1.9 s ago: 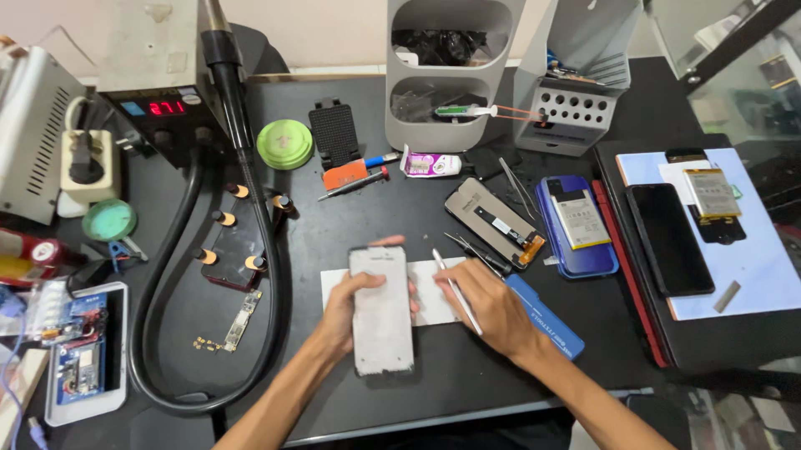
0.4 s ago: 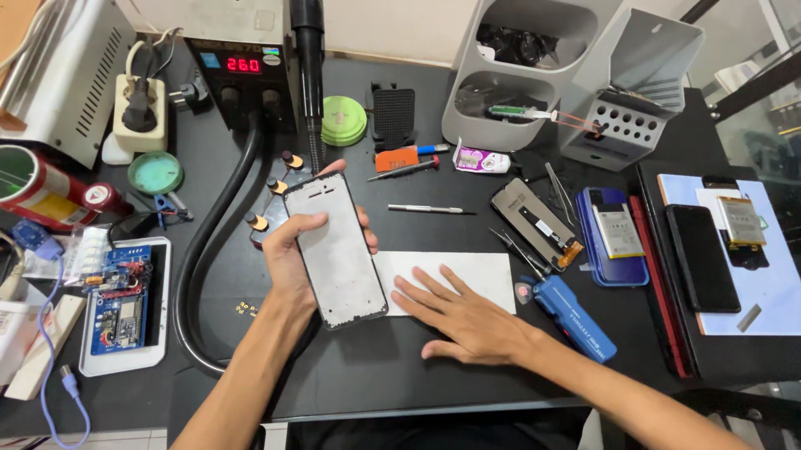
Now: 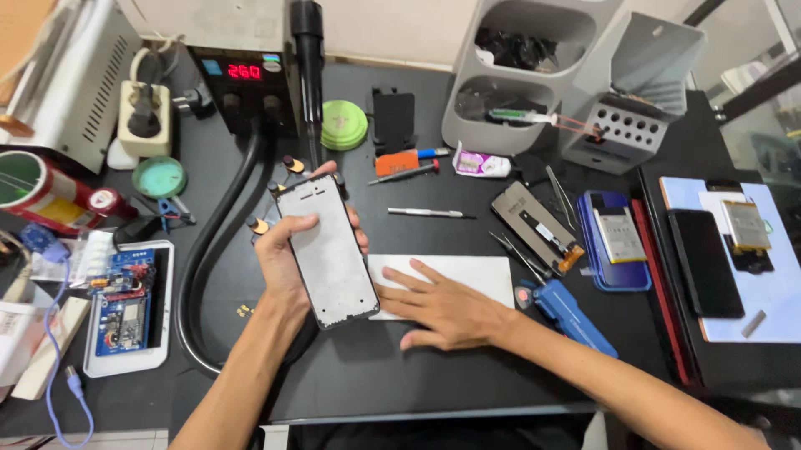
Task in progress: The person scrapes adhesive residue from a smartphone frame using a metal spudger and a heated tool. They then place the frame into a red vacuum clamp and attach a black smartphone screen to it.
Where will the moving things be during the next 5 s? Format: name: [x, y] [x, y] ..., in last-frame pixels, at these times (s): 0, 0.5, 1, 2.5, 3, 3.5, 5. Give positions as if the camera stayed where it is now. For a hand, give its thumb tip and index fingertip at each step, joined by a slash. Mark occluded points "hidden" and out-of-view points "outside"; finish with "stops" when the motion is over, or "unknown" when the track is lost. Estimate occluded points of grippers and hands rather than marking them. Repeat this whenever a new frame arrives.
smartphone frame: [327, 251] [328, 255] [344, 262] [444, 363] [421, 343] [411, 333] [396, 226]
blue electric tool with metal rod: [573, 320] [573, 320] [573, 320] [573, 320] [573, 320] [573, 320] [553, 312]
left hand: [309, 221]/[332, 164] [311, 225]/[335, 171] [333, 228]/[356, 181] [468, 341]/[475, 299] [441, 318]/[449, 295] [420, 272]/[446, 286] [360, 213]/[424, 215]
right hand: [405, 335]/[381, 284] [399, 300]/[392, 241] [451, 351]/[448, 286] [461, 305]/[463, 295] [443, 282]/[446, 277] [450, 285]/[438, 271] [526, 327]/[543, 286]

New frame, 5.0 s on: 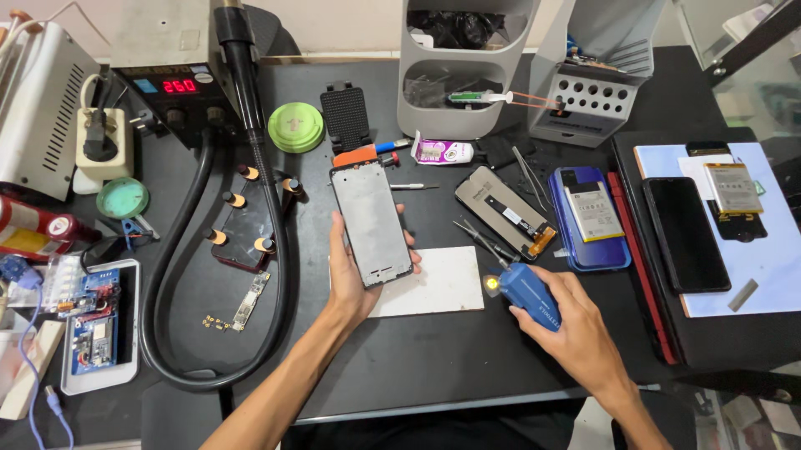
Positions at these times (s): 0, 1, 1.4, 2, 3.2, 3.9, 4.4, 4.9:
smartphone frame: [372, 222] [377, 230] [385, 235] [394, 239] [391, 244] [372, 234] [366, 230] [361, 230]
blue electric tool with metal rod: [531, 297] [504, 283] [494, 292] [498, 294] [497, 311] [491, 318] [489, 317] [483, 321]
left hand: [333, 213]/[401, 208] [344, 215]/[406, 218] [354, 219]/[412, 231] [367, 224]/[412, 234] [367, 232]/[412, 243] [340, 221]/[400, 227] [331, 214]/[396, 220] [324, 217]/[385, 215]
right hand: [514, 313]/[531, 269] [489, 290]/[495, 264] [480, 307]/[486, 271] [487, 311]/[491, 272] [486, 333]/[487, 284] [481, 338]/[482, 295] [480, 337]/[479, 293] [471, 342]/[475, 300]

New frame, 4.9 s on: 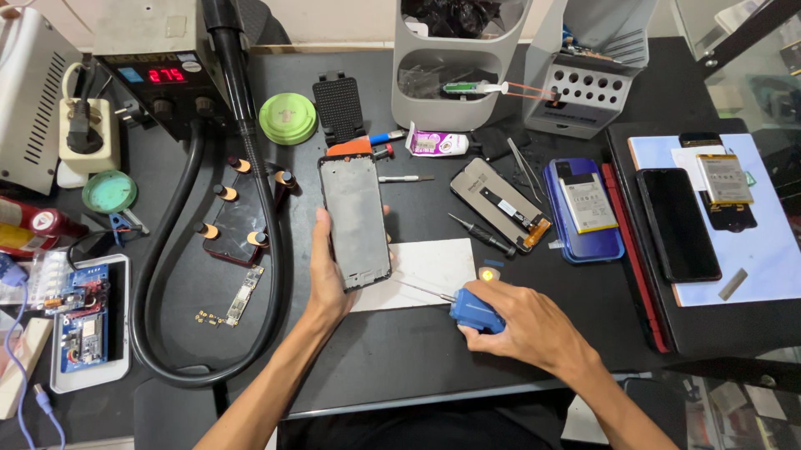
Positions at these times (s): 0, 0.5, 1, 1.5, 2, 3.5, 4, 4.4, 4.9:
smartphone frame: [355, 222] [354, 219] [346, 215] [343, 216] [339, 218] [343, 224] [340, 227] [347, 236] [380, 266]
blue electric tool with metal rod: [478, 312] [479, 306] [475, 309] [453, 324] [433, 346] [487, 294] [478, 305] [451, 320] [471, 317]
left hand: [317, 210]/[379, 207] [317, 206]/[382, 205] [309, 203]/[374, 200] [300, 213]/[372, 199] [305, 219]/[372, 200] [375, 237]/[346, 180] [371, 236]/[342, 182] [377, 245]/[347, 193] [405, 282]/[377, 226]
right hand: [466, 334]/[470, 292] [466, 325]/[472, 286] [465, 328]/[469, 288] [441, 345]/[445, 306] [419, 364]/[422, 337] [473, 311]/[480, 268] [462, 322]/[469, 289] [437, 337]/[442, 315] [486, 287]/[439, 273]

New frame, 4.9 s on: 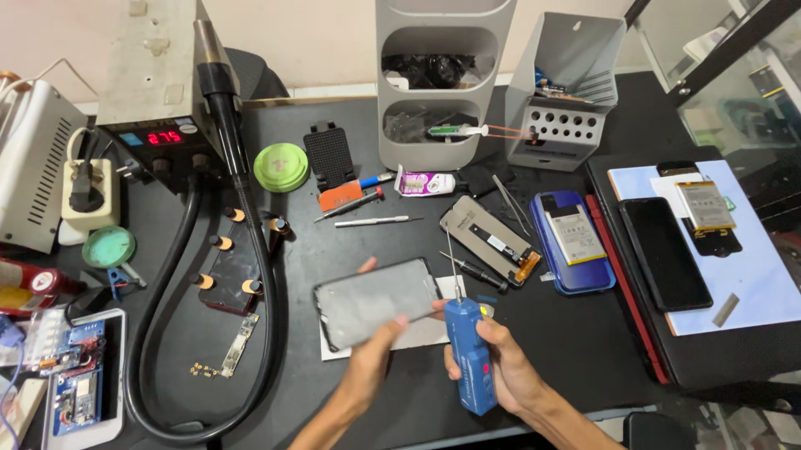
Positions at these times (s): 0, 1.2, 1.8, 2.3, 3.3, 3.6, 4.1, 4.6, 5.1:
smartphone frame: [377, 304] [357, 309] [358, 311] [357, 312] [352, 303] stops
blue electric tool with metal rod: [471, 352] [501, 312] [493, 320] [485, 326] [500, 310] [493, 312] [486, 312] [501, 314] [505, 327]
left hand: [402, 320]/[372, 263] [353, 262]/[396, 284] [359, 266]/[396, 290] [356, 267]/[393, 291] [344, 257]/[389, 275] stops
right hand: [482, 321]/[436, 308] [487, 331]/[488, 284] [482, 337]/[482, 291] [476, 345]/[472, 299] [482, 326]/[506, 253] [473, 329]/[489, 261] [470, 330]/[497, 252] [479, 327]/[547, 281] [479, 336]/[549, 292]

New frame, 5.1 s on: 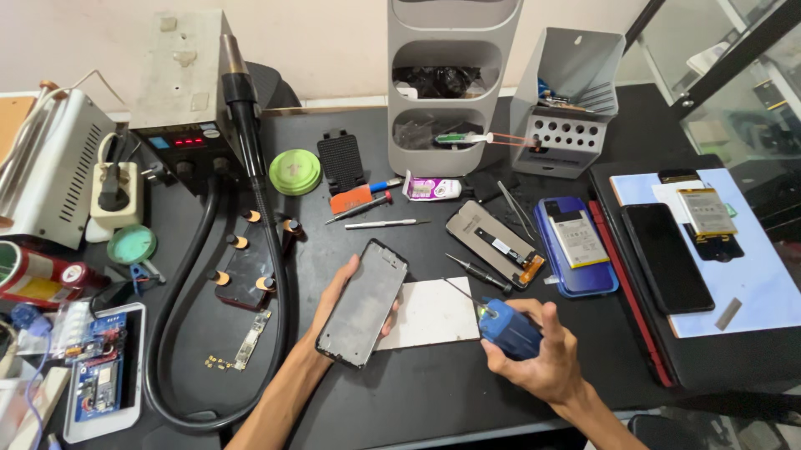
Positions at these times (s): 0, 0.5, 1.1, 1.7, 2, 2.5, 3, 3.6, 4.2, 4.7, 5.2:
smartphone frame: [363, 302] [362, 305] [369, 309] [373, 309] [372, 308] [371, 306] [372, 299] [371, 292] [375, 289] [366, 276] [380, 260]
blue electric tool with metal rod: [509, 330] [495, 321] [492, 330] [491, 338] [487, 343] [480, 353] [491, 330] [482, 337] [483, 343] [482, 347] [499, 354]
left hand: [352, 257]/[397, 275] [355, 260]/[394, 280] [369, 265]/[401, 286] [369, 267]/[402, 285] [369, 264]/[402, 282] [366, 262]/[399, 280] [356, 257]/[397, 273] [356, 250]/[397, 267] [359, 250]/[399, 266] [336, 243]/[380, 248] [332, 235]/[394, 226]
right hand: [484, 340]/[552, 294] [480, 335]/[483, 292] [480, 348]/[480, 302] [481, 360]/[479, 313] [479, 364]/[475, 317] [473, 374]/[463, 325] [482, 351]/[476, 302] [475, 358]/[466, 312] [477, 365]/[466, 317] [473, 370]/[464, 321] [486, 372]/[482, 323]

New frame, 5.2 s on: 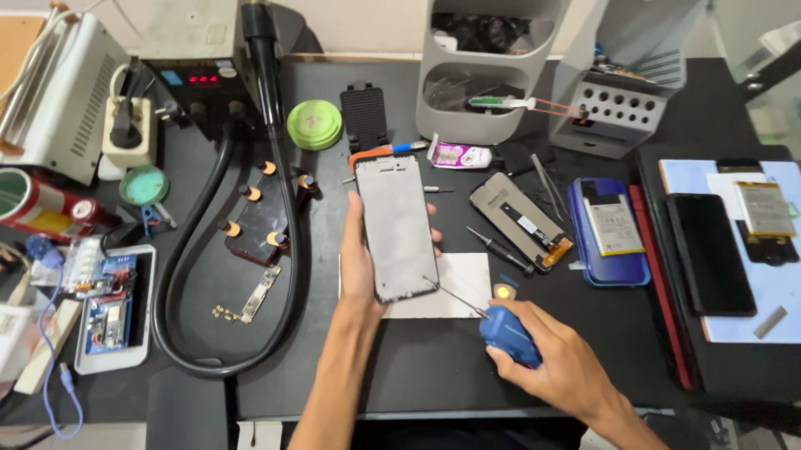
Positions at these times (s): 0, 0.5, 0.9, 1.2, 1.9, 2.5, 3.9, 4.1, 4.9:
smartphone frame: [397, 228] [364, 256] [354, 260] [358, 257] [318, 282] [339, 270] [427, 329] [431, 331] [441, 341]
blue electric tool with metal rod: [509, 335] [499, 355] [490, 363] [496, 388] [478, 391] [493, 363] [535, 291] stops
left hand: [348, 197]/[414, 193] [315, 252]/[384, 229] [297, 261]/[370, 227] [293, 256]/[365, 218] [262, 334]/[253, 248] [299, 306]/[310, 231] [397, 281]/[460, 297] [399, 284]/[462, 299] [413, 286]/[467, 296]
right hand: [494, 351]/[496, 302] [493, 383]/[491, 326] [490, 391]/[484, 335] [496, 418]/[490, 355] [474, 421]/[475, 359] [475, 395]/[469, 347] [508, 286]/[512, 244] [471, 281]/[464, 253] [446, 268]/[437, 269]

